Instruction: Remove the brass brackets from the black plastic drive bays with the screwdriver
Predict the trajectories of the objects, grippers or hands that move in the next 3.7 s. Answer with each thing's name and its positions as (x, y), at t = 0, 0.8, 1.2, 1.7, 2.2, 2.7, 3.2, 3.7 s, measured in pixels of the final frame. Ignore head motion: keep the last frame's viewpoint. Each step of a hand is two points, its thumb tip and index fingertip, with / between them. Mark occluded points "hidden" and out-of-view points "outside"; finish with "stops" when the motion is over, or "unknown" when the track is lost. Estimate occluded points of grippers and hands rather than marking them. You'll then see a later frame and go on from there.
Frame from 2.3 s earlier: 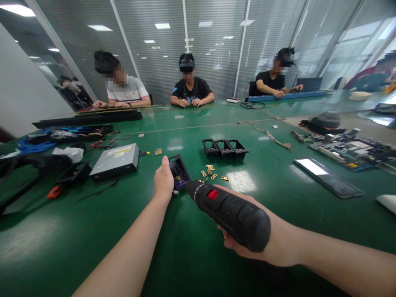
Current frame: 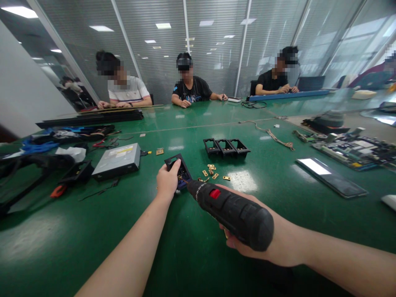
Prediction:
black cordless screwdriver: (231, 213) (239, 195) (242, 189) (261, 180) (264, 175) (262, 173) stops
black plastic drive bay: (179, 172) (180, 172) (180, 173) (176, 164) (174, 156) (178, 156) (156, 157) (149, 160)
left hand: (179, 160)/(178, 166) (179, 164)/(178, 165) (181, 165)/(179, 166) (181, 166)/(176, 163) (178, 160)/(174, 159) (178, 159)/(177, 156) (152, 154)/(155, 157) (148, 163)/(143, 163)

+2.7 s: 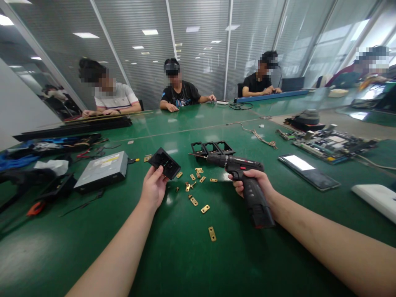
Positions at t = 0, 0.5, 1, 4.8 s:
black plastic drive bay: (165, 163) (143, 165) (137, 168) (146, 166)
black plastic drive bay: (199, 149) (199, 149) (199, 149) (187, 150)
left hand: (164, 167)/(163, 163) (139, 163)/(142, 165) (135, 172)/(130, 172) (184, 150)/(184, 153)

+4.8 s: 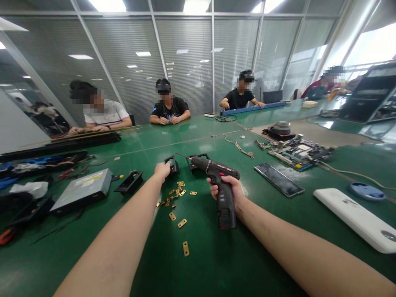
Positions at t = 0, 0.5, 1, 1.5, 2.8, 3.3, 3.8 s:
black cordless screwdriver: hidden hidden (218, 181) (219, 182) (176, 223) (174, 226) (177, 224)
black plastic drive bay: (171, 165) (166, 171) (159, 179) (148, 190) (148, 199) stops

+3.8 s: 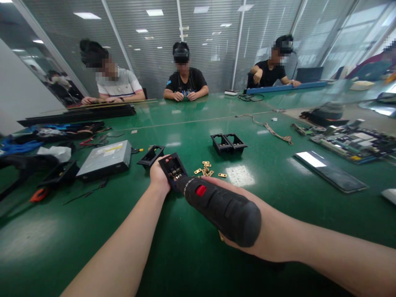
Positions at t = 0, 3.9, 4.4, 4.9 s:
black cordless screwdriver: (220, 206) (213, 225) (212, 226) (215, 222)
right hand: (214, 241)/(197, 178) (211, 266)/(208, 246) (209, 268)/(206, 246) (215, 264)/(205, 236)

